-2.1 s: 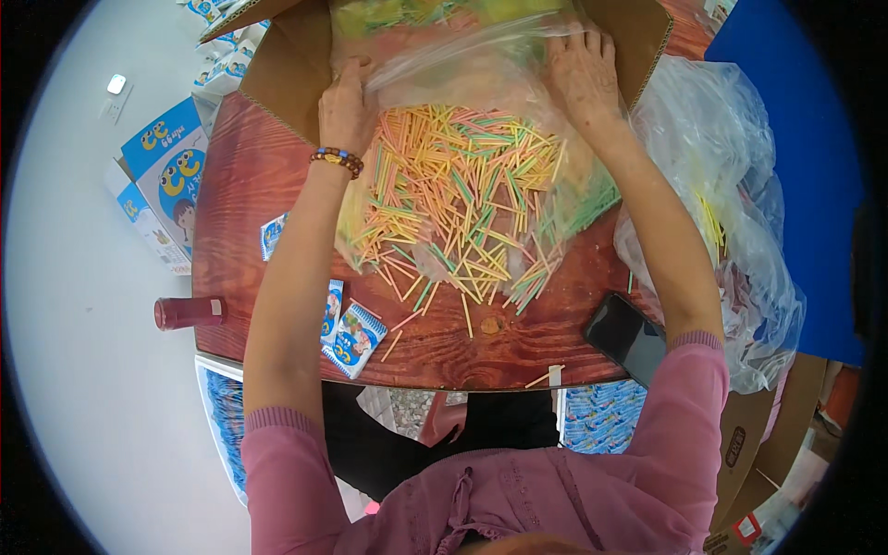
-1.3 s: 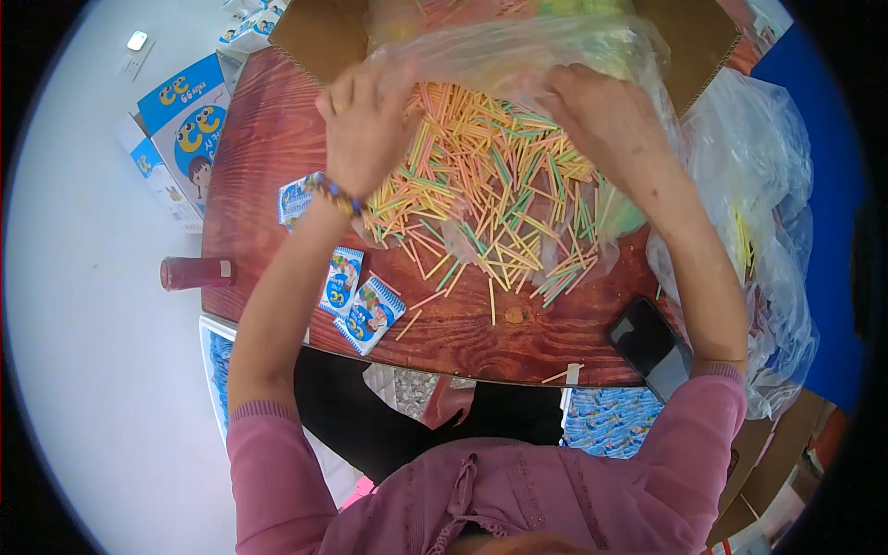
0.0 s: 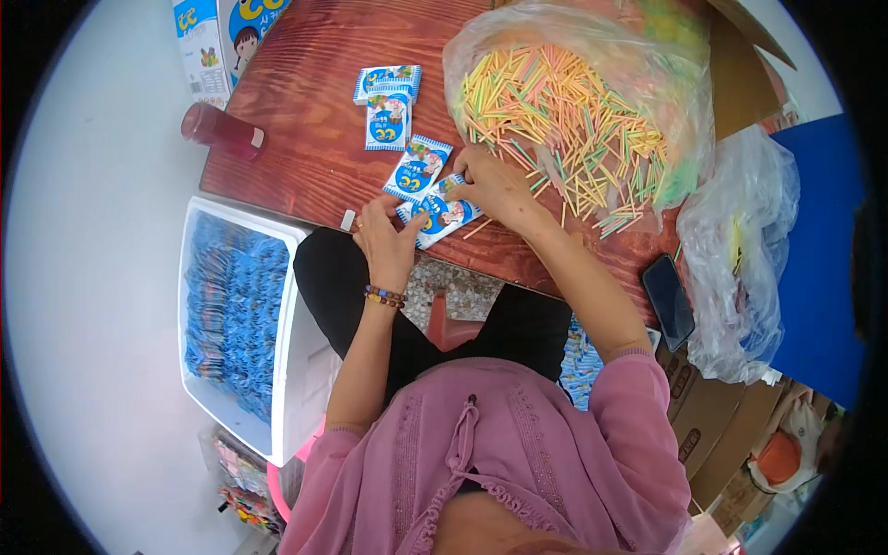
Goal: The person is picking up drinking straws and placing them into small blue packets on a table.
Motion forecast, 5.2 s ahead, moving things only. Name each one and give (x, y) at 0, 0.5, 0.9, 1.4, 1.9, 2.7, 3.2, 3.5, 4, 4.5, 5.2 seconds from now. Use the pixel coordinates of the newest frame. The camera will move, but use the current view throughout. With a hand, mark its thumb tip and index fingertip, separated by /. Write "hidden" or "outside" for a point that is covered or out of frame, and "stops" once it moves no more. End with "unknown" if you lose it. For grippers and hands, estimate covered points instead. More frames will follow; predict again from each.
small blue packet: (418, 168) (422, 164) (440, 180) (438, 171) (441, 190) (451, 200) (438, 201) (430, 198) (424, 204) (436, 209) (453, 197)
left hand: (417, 212)/(389, 200) (409, 181)/(391, 172) (419, 186)/(411, 181) (426, 165)/(429, 162) (423, 183)/(432, 179) (424, 188)/(442, 188) (406, 196)/(422, 195) (403, 195)/(416, 195) (401, 196)/(416, 196) (413, 200)/(425, 199) (428, 190)/(441, 189)
right hand: (451, 197)/(464, 173) (460, 184)/(469, 161) (467, 174)/(466, 169) (478, 164)/(472, 159) (477, 180)/(478, 188) (472, 222)/(454, 204) (548, 86)/(524, 62) (545, 91)/(528, 79) (568, 86)/(566, 72) (585, 112)/(580, 104) (597, 122)/(584, 123)

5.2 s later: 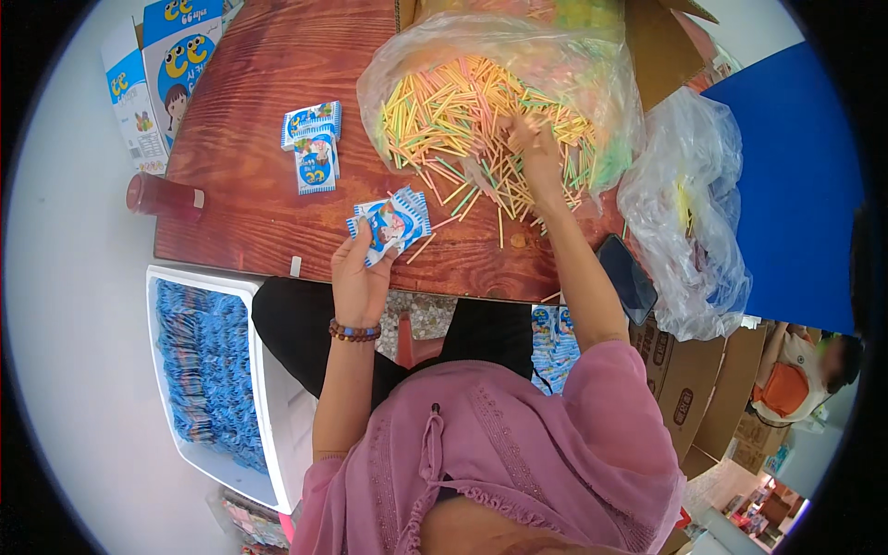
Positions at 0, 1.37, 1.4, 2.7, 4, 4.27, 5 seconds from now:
small blue packet: (386, 228) (420, 191) (418, 190) (314, 170) stops
small blue packet: (407, 212) (407, 212) (407, 212) (407, 212) (363, 231) (362, 233) (374, 232)
bunch of colorful straws: (522, 125) (458, 166) (459, 166) hidden hidden hidden hidden
left hand: (363, 224)/(375, 221) (394, 192)/(412, 180) (391, 193)/(409, 180) (301, 198)/(284, 193) (364, 215)/(367, 210) stops
right hand: (518, 122)/(506, 126) (485, 149)/(449, 130) (496, 145)/(458, 125) (321, 144)/(339, 154) (406, 205)/(406, 205) (408, 210)/(412, 215) (417, 230)/(401, 217)

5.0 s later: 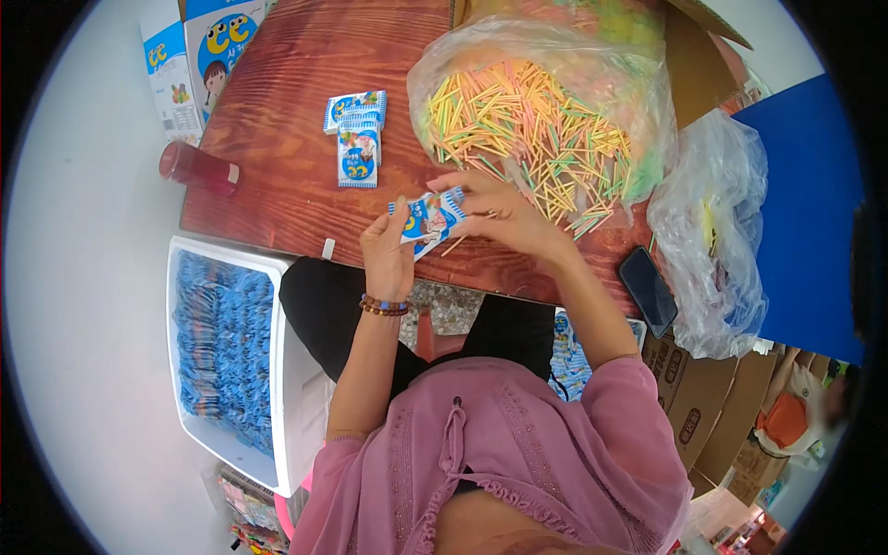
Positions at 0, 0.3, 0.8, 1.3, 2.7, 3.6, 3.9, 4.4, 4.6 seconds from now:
small blue packet: (429, 215) (434, 222) (431, 221) (432, 219) (464, 183) (436, 164) (411, 156) (388, 172) (374, 175)
bunch of colorful straws: hidden hidden hidden (525, 76) (508, 160) (479, 147) hidden hidden hidden
left hand: (399, 202)/(412, 205) (400, 210)/(414, 214) (400, 211)/(416, 211) (400, 210)/(416, 211) (433, 176)/(457, 170) (402, 166)/(425, 152) (382, 167)/(410, 148) (392, 183)/(393, 162) (380, 183)/(379, 174)
right hand: (460, 223)/(445, 208) (500, 88)/(506, 83) (502, 72)/(504, 66) (520, 82)/(526, 80) (506, 155)/(484, 139) (474, 156)/(466, 129) (438, 163)/(440, 140) (417, 148)/(419, 154) (394, 150)/(404, 159)

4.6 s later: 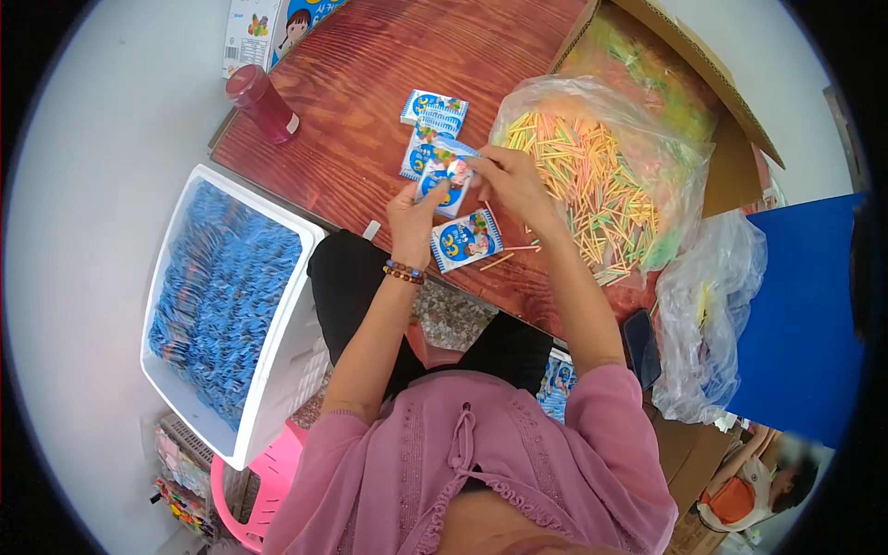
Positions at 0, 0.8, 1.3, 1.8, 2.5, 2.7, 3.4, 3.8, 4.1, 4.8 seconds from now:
small blue packet: (447, 176) (427, 157) stops
small blue packet: (466, 240) (466, 231) (471, 215) (481, 211) (513, 216) (515, 218) (516, 223) (507, 230) (502, 232) (500, 233)
left hand: (444, 186)/(444, 178) (452, 228)/(432, 219) (447, 213)/(433, 216) (443, 207)/(439, 196) (473, 207)/(477, 206) (469, 205)/(475, 205) (466, 210)/(477, 218) (470, 221)/(478, 226) stops
right hand: (472, 161)/(474, 172) (480, 224)/(489, 209) (484, 199)/(487, 194) (499, 190)/(496, 187) (510, 208)/(508, 212) (513, 208)/(510, 215) (556, 193)/(548, 187) (586, 125)/(589, 120) (572, 123)/(576, 119) (567, 104)/(570, 100)

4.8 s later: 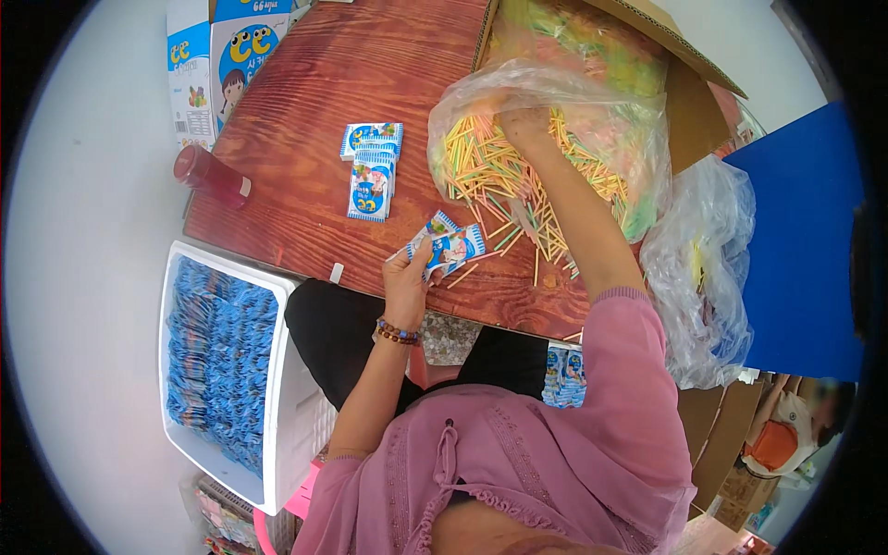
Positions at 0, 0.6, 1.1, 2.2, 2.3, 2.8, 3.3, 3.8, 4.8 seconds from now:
small blue packet: (450, 250) (443, 242) (447, 232) (436, 226) (436, 222) (424, 207) (371, 205) stops
small blue packet: (436, 229) (436, 229) (436, 229) (436, 229) (436, 229) (436, 229) (436, 229) (417, 257) (426, 247)
bunch of colorful straws: hidden (553, 142) (534, 175) (476, 202) (468, 197) hidden hidden hidden hidden
left hand: (425, 241)/(436, 243) (420, 238)/(430, 239) (415, 230)/(434, 232) (411, 224)/(431, 217) (410, 222)/(430, 214) (399, 221)/(413, 198) (367, 216)/(364, 204) (416, 256)/(392, 244) (408, 239)/(415, 236)
right hand: (506, 94)/(509, 88) (549, 151)/(543, 154) (538, 166)/(510, 164) (473, 207)/(465, 174) (473, 207)/(464, 172) (433, 210)/(438, 168) (388, 194)/(392, 196) (412, 180)/(417, 167) (446, 226)/(444, 233)

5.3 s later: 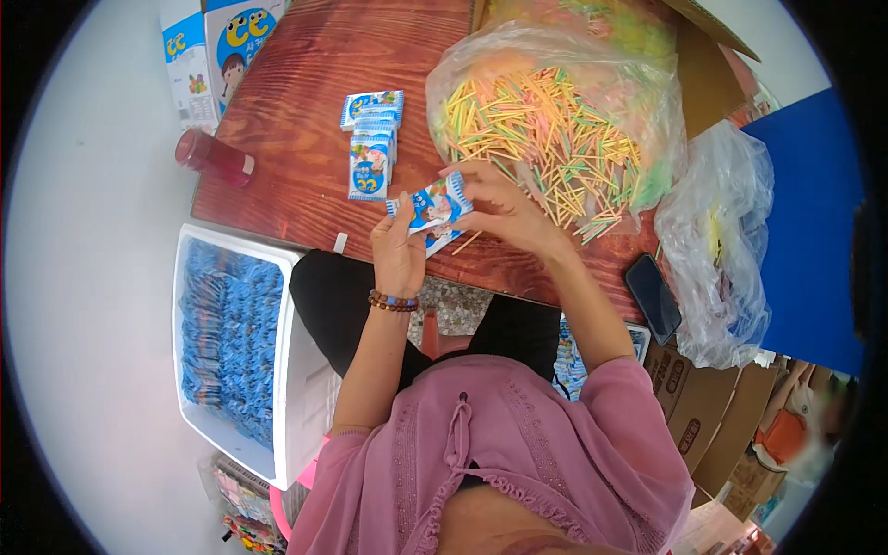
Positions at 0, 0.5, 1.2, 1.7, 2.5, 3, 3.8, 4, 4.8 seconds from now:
small blue packet: (433, 205) (432, 209) (432, 210) (431, 209) (428, 210) (429, 195) (450, 181) (458, 175) (408, 180)
bunch of colorful straws: hidden hidden hidden (572, 103) (570, 112) (538, 129) (511, 151) (508, 151) hidden
left hand: (400, 198)/(418, 199) (403, 206)/(421, 213) (405, 208)/(420, 210) (405, 210)/(419, 208) (406, 207)/(419, 208) (399, 195)/(419, 199) (422, 180)/(445, 174) (428, 175)/(451, 165) (383, 187)/(405, 179)
right hand: (462, 217)/(454, 201) (559, 99)/(558, 97) (547, 107)/(553, 105) (572, 107)/(577, 110) (568, 120)/(567, 118) (531, 124)/(506, 128) (499, 152)/(476, 133) (497, 151)/(479, 119) (489, 226)/(483, 219)

